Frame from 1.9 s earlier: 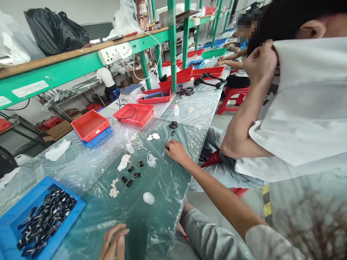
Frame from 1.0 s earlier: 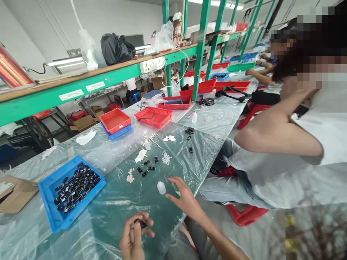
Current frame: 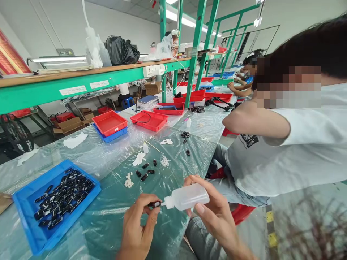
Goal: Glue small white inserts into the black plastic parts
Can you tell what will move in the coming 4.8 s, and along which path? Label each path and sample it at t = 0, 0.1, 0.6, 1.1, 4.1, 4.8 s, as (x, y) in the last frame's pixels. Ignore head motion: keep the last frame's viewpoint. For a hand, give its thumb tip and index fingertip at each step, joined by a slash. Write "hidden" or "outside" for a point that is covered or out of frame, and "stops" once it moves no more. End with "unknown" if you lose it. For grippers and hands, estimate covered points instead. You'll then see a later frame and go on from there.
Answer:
translucent glue bottle: (187, 197) (188, 200) (191, 210) (194, 214) (165, 193) (162, 193)
small black plastic part: (155, 204) (157, 206) (160, 210) (162, 213) (127, 192) (112, 188)
left hand: (156, 208)/(159, 201) (157, 209)/(161, 204) (159, 212)/(164, 205) (160, 216)/(165, 208) (131, 196)/(129, 192) (116, 190)/(111, 187)
right hand: (196, 206)/(190, 179) (194, 209)/(191, 182) (199, 221)/(195, 195) (201, 226)/(198, 195) (167, 203)/(163, 184) (130, 179)/(130, 176)

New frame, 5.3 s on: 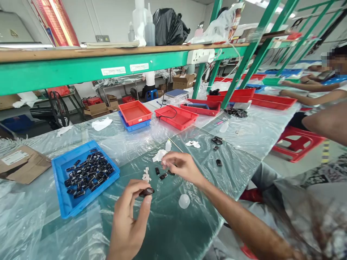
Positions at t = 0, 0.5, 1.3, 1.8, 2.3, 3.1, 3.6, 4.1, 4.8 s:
small black plastic part: (146, 192) (178, 220) (184, 237) (178, 222) (163, 226) (166, 225) (165, 225) (174, 228) (181, 228)
left hand: (148, 195)/(150, 188) (179, 226)/(188, 219) (186, 240)/(195, 233) (176, 223)/(180, 219) (172, 213)/(168, 222) (177, 215)/(171, 214) (175, 212)/(168, 209) (189, 218)/(178, 214) (188, 223)/(184, 220)
right hand: (164, 165)/(158, 166) (199, 224)/(190, 222) (206, 242)/(198, 247) (211, 194)/(198, 187) (193, 164)/(194, 161) (197, 169)/(199, 169) (196, 167)/(196, 169) (226, 210)/(223, 211) (208, 254)/(211, 246)

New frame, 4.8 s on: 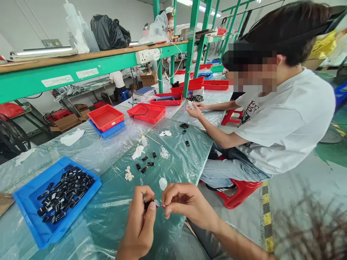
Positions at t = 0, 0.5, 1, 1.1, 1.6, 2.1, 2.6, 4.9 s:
small black plastic part: (149, 205) (150, 206) (151, 206) (152, 206) (155, 210) (147, 175) hidden hidden
left hand: (153, 199)/(152, 199) (152, 200)/(155, 201) (154, 200)/(156, 202) (155, 201)/(157, 202) (156, 211)/(159, 202) (151, 172)/(149, 170) (132, 182)/(130, 181) (156, 202)/(162, 189)
right hand: (166, 214)/(168, 208) (165, 204)/(164, 203) (162, 203)/(161, 206) (161, 201)/(161, 205) (160, 205)/(161, 207) (205, 181)/(203, 182) (173, 184)/(166, 176) (176, 184)/(171, 173)

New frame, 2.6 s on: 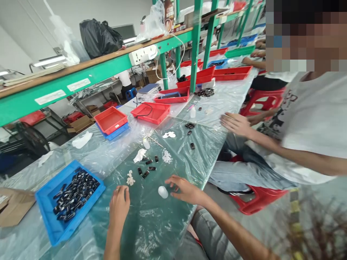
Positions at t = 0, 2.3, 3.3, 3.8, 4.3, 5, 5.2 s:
translucent glue bottle: (163, 191) (163, 191) (176, 214) (174, 228) (174, 234) (183, 227) (185, 230)
small black plastic part: hidden (152, 210) (147, 217) (148, 221) (149, 222) (142, 229) (146, 223)
left hand: (131, 189)/(130, 187) (147, 218)/(154, 205) (145, 221)/(149, 213) (145, 224)/(150, 217) (145, 226)/(151, 220) (140, 229)/(150, 225) (146, 224)/(152, 220)
right hand: (172, 194)/(165, 184) (171, 197)/(167, 184) (180, 226)/(176, 206) (177, 242)/(169, 228) (178, 246)/(165, 223) (186, 236)/(182, 212) (187, 241)/(184, 217)

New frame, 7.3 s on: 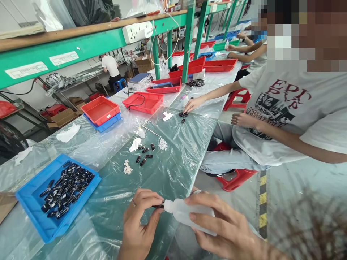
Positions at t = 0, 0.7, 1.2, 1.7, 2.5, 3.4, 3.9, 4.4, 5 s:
translucent glue bottle: (190, 214) (170, 175) (158, 184) stops
small black plastic part: (158, 206) (156, 201) (95, 196) (69, 197) (139, 198) (130, 209) (136, 200) (137, 207) (142, 214)
left hand: (159, 206)/(163, 204) (157, 202)/(160, 200) (98, 195)/(95, 194) (75, 193)/(72, 193) (143, 196)/(146, 194) (137, 194)/(135, 198) (138, 196)/(137, 193) (141, 203)/(140, 202) (148, 209)/(146, 203)
right hand: (199, 224)/(190, 220) (171, 181)/(168, 172) (148, 163)/(144, 165) (116, 158)/(119, 158) (148, 198)/(143, 199) (162, 145)/(163, 143) (160, 175)/(164, 175) (149, 212)/(148, 205) (151, 219)/(150, 207)

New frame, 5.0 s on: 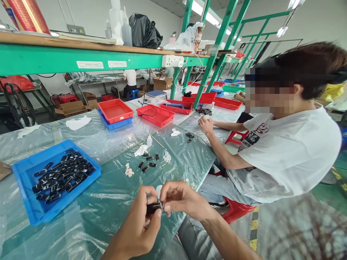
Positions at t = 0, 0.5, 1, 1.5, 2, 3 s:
small black plastic part: (154, 207) (173, 229) (175, 228) (177, 231) (177, 230) hidden
left hand: (159, 205)/(157, 200) (172, 240)/(177, 224) unknown
right hand: (165, 212)/(163, 203) (180, 238)/(178, 227) (185, 238)/(182, 226) (187, 239)/(184, 229) (186, 240)/(185, 229) (156, 162)/(155, 153)

